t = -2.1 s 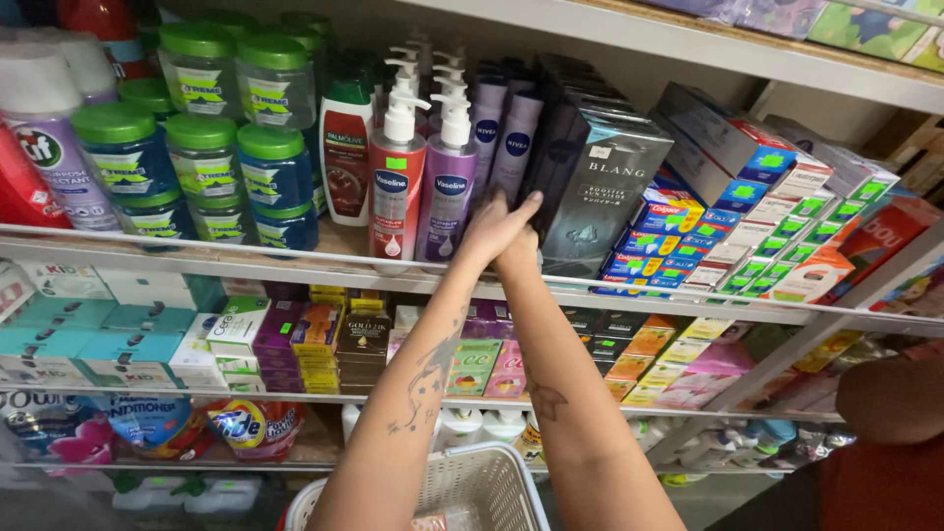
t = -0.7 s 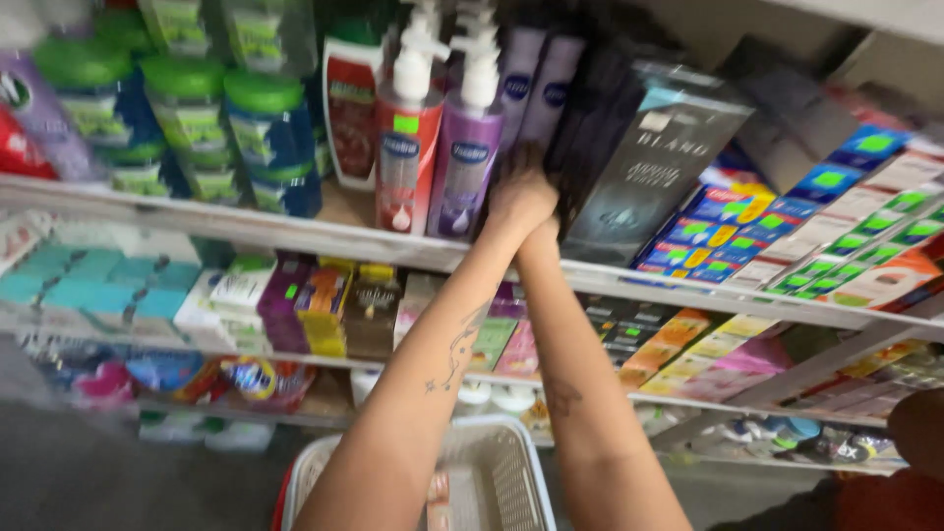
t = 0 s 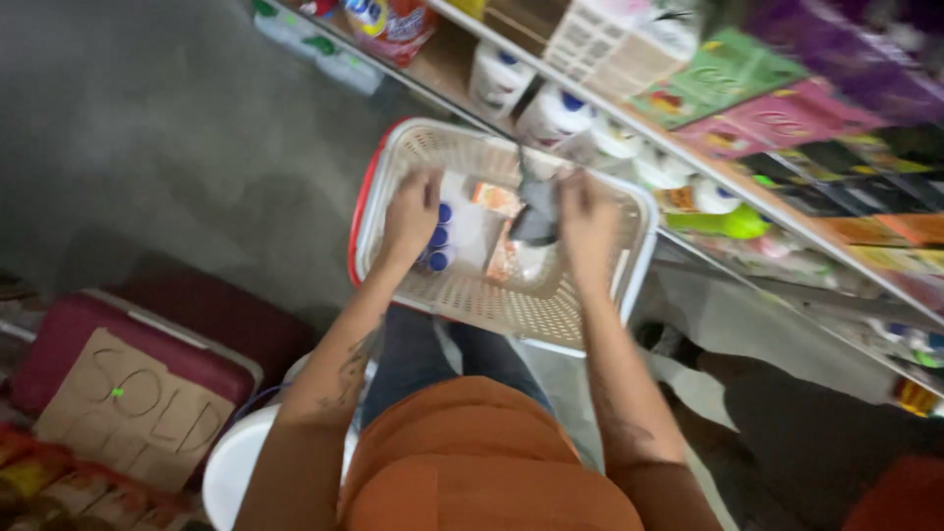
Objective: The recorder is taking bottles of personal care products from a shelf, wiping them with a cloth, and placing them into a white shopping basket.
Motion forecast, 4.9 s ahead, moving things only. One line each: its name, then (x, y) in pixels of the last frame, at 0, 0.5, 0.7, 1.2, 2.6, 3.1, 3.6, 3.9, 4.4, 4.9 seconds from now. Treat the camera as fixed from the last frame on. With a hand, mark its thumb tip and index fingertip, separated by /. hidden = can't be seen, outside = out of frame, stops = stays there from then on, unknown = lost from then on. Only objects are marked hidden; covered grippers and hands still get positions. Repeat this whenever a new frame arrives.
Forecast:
grey wiping cloth: (537, 209) (442, 260) (451, 256) (479, 246) (566, 223) (492, 190) (534, 215) (563, 233) (575, 190) (488, 219)
lilac Nivea spray can with blue cap: hidden hidden hidden (454, 250) (488, 183) (516, 154) (536, 208) (529, 223) (499, 152) (508, 123)
left hand: (436, 183)/(437, 169) (426, 253)/(412, 230) (429, 244)/(417, 225) (454, 245)/(451, 210) (479, 148)/(491, 145) (491, 154)/(523, 157) (582, 168)/(578, 149) (555, 205)/(560, 164) (516, 97)/(509, 65) outside/(543, 2)
right hand: (569, 175)/(568, 175) (427, 283)/(443, 256) (426, 286)/(435, 256) (480, 270)/(491, 235) (578, 253)/(563, 257) (491, 238)/(539, 204) (518, 245)/(572, 184) (569, 234)/(546, 208) (559, 236)/(558, 217) (528, 223)/(527, 207)

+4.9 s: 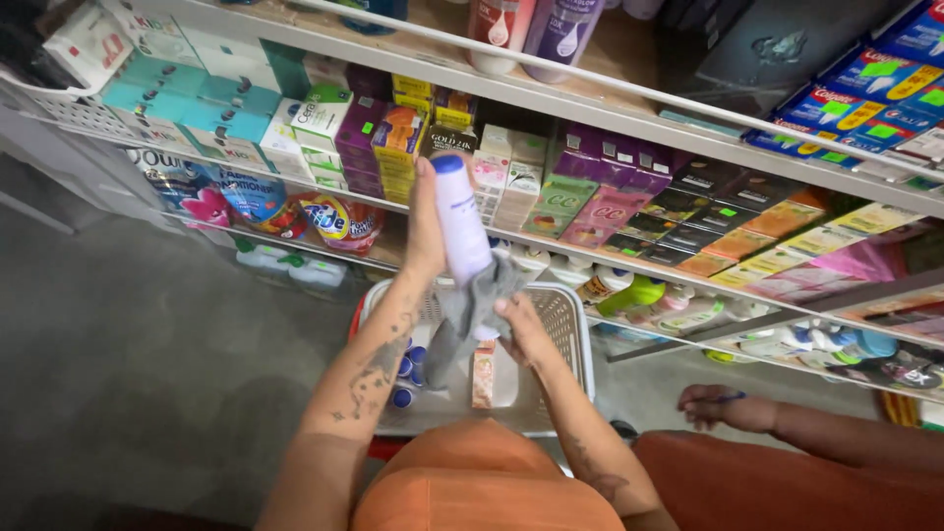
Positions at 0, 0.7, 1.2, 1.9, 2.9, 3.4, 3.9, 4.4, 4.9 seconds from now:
grey wiping cloth: (469, 313) (450, 246) (474, 270) (469, 275) (542, 114) (688, 32) hidden hidden hidden
lilac Nivea spray can with blue cap: (462, 229) (487, 191) (462, 162) (450, 185) (499, 217) outside outside outside outside
left hand: (422, 166)/(461, 163) (480, 221)/(478, 201) (443, 170)/(455, 158) (426, 202)/(423, 154) (478, 185)/(485, 166) (692, 41)/outside (682, 17)/outside outside outside
right hand: (499, 304)/(495, 296) (460, 232)/(509, 180) (473, 273)/(485, 237) (499, 240)/(491, 260) (537, 158)/(557, 121) (659, 16)/outside (638, 20)/outside outside outside

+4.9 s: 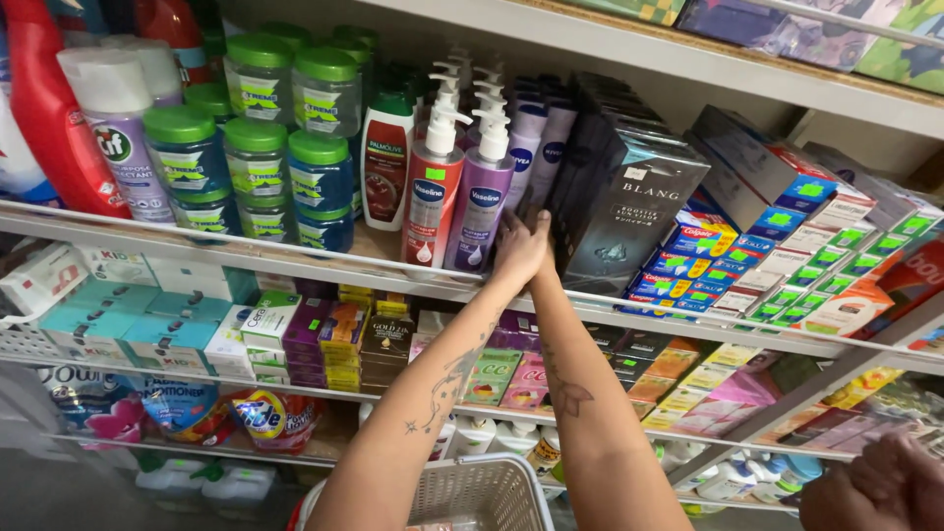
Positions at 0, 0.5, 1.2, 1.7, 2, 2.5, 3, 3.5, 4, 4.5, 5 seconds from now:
grey wiping cloth: hidden hidden (456, 417) (451, 423) (448, 426) (445, 430) (477, 349) (487, 353) (498, 370) (476, 423) (467, 424)
lilac Nivea spray can with blue cap: (521, 162) (522, 158) hidden hidden hidden hidden hidden (507, 224) stops
lilac Nivea spray can with blue cap: hidden hidden hidden hidden hidden (419, 475) (469, 454) (468, 397) (473, 428) (457, 360) (472, 350)
left hand: (547, 211)/(501, 207) (548, 213)/(500, 204) (463, 392)/(468, 377) outside outside (416, 477)/(413, 467) (455, 420)/(455, 404) (455, 384)/(458, 365) (461, 406)/(460, 391) (452, 381)/(449, 371) (447, 358)/(476, 363)
right hand: (572, 184)/(579, 158) (603, 167)/(627, 138) (473, 403)/(479, 365) outside outside (453, 417)/(449, 398) (482, 368)/(497, 339) (494, 372)/(477, 362) (491, 393)/(511, 355) (466, 447)/(491, 403) (465, 438)/(495, 391)

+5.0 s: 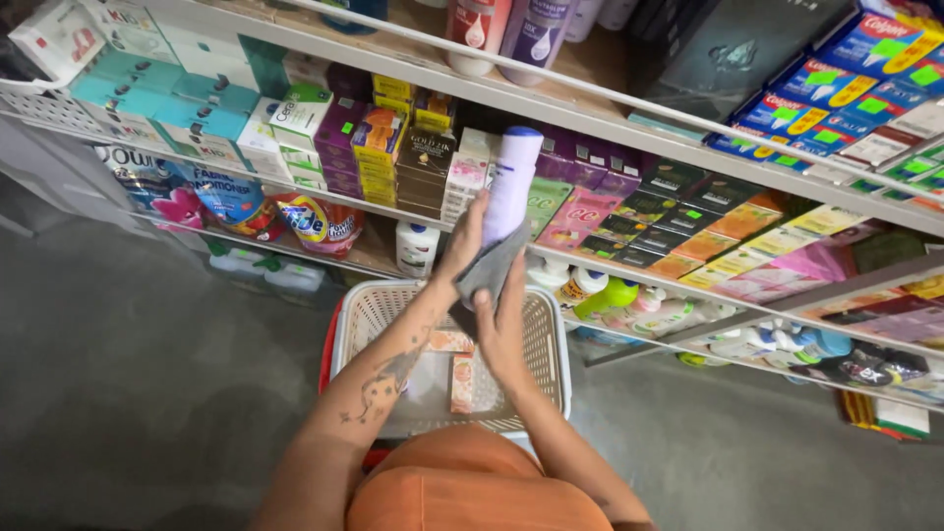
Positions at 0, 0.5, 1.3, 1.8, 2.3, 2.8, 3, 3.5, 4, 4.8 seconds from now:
grey wiping cloth: (491, 268) (570, 195) (560, 264) (500, 207) (544, 174) (569, 192) (523, 267) (554, 277) (567, 302) hidden
lilac Nivea spray can with blue cap: (507, 192) (526, 260) (484, 224) (497, 278) (522, 280) (518, 261) (505, 214) (497, 203) (549, 205) outside
left hand: (478, 197)/(510, 206) (546, 249)/(528, 223) (475, 215)/(485, 219) (502, 241)/(497, 222) (514, 250)/(523, 267) (499, 233)/(523, 234) (475, 212)/(496, 192) (469, 193)/(476, 181) (549, 225)/(532, 173) (652, 21)/outside
right hand: (487, 281)/(526, 239) (563, 204)/(590, 181) (561, 257)/(552, 246) (531, 232)/(545, 201) (572, 186)/(563, 169) (540, 230)/(550, 219) (541, 260)/(526, 238) (561, 273)/(560, 273) (581, 262)/(585, 222) (629, 30)/(647, 36)

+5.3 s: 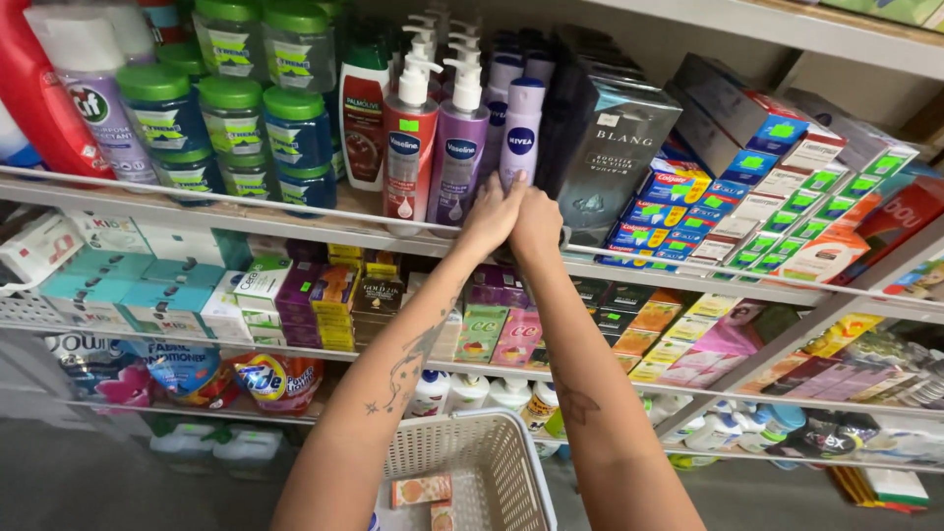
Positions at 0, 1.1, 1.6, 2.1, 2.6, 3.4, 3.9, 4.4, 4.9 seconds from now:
grey wiping cloth: hidden (554, 248) (554, 248) (554, 251) (554, 249) (413, 497) (395, 500) (424, 455) (422, 353)
lilac Nivea spray can with blue cap: (519, 136) (529, 141) (530, 133) (529, 131) (531, 129) hidden hidden hidden (474, 180)
lilac Nivea spray can with blue cap: hidden hidden hidden hidden hidden hidden (388, 513) (393, 476) (415, 420)
left hand: (520, 174)/(499, 177) (512, 174)/(521, 190) (507, 166)/(513, 189) (506, 168)/(514, 189) (506, 165)/(516, 192) (400, 475)/(399, 472) (396, 520)/(372, 528) (396, 469)/(390, 451) (396, 384)/(410, 380)
right hand: (510, 194)/(519, 204) (505, 212)/(510, 215) (505, 215)/(510, 215) (502, 213)/(512, 207) (500, 212)/(507, 216) (414, 482)/(411, 470) (384, 522)/(380, 493) (424, 450)/(408, 430) (417, 364)/(429, 332)

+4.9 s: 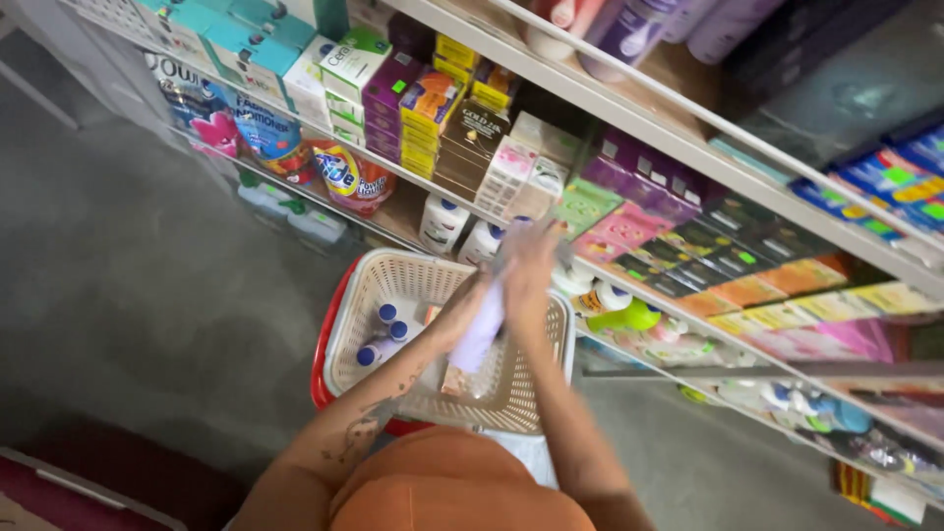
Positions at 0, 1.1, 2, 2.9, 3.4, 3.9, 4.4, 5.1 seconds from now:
grey wiping cloth: (524, 251) (486, 315) (494, 359) (549, 252) (533, 296) (515, 316) (511, 332) (519, 321)
lilac Nivea spray can with blue cap: (487, 310) (513, 248) (519, 261) (519, 315) (544, 279) (558, 256) (568, 213) (535, 222)
left hand: (479, 269)/(492, 263) (498, 254)/(510, 261) (505, 264)/(505, 232) (521, 259)/(534, 250) (547, 268)/(545, 244) (563, 270)/(559, 236) (551, 209)/(557, 197) (524, 254)/(524, 205)
right hand: (515, 262)/(539, 229) (501, 309)/(529, 282) (542, 294)/(527, 298) (559, 261)/(580, 233) (549, 291)/(569, 268) (539, 298)/(563, 270) (543, 307)/(557, 285) (574, 296)/(538, 273)

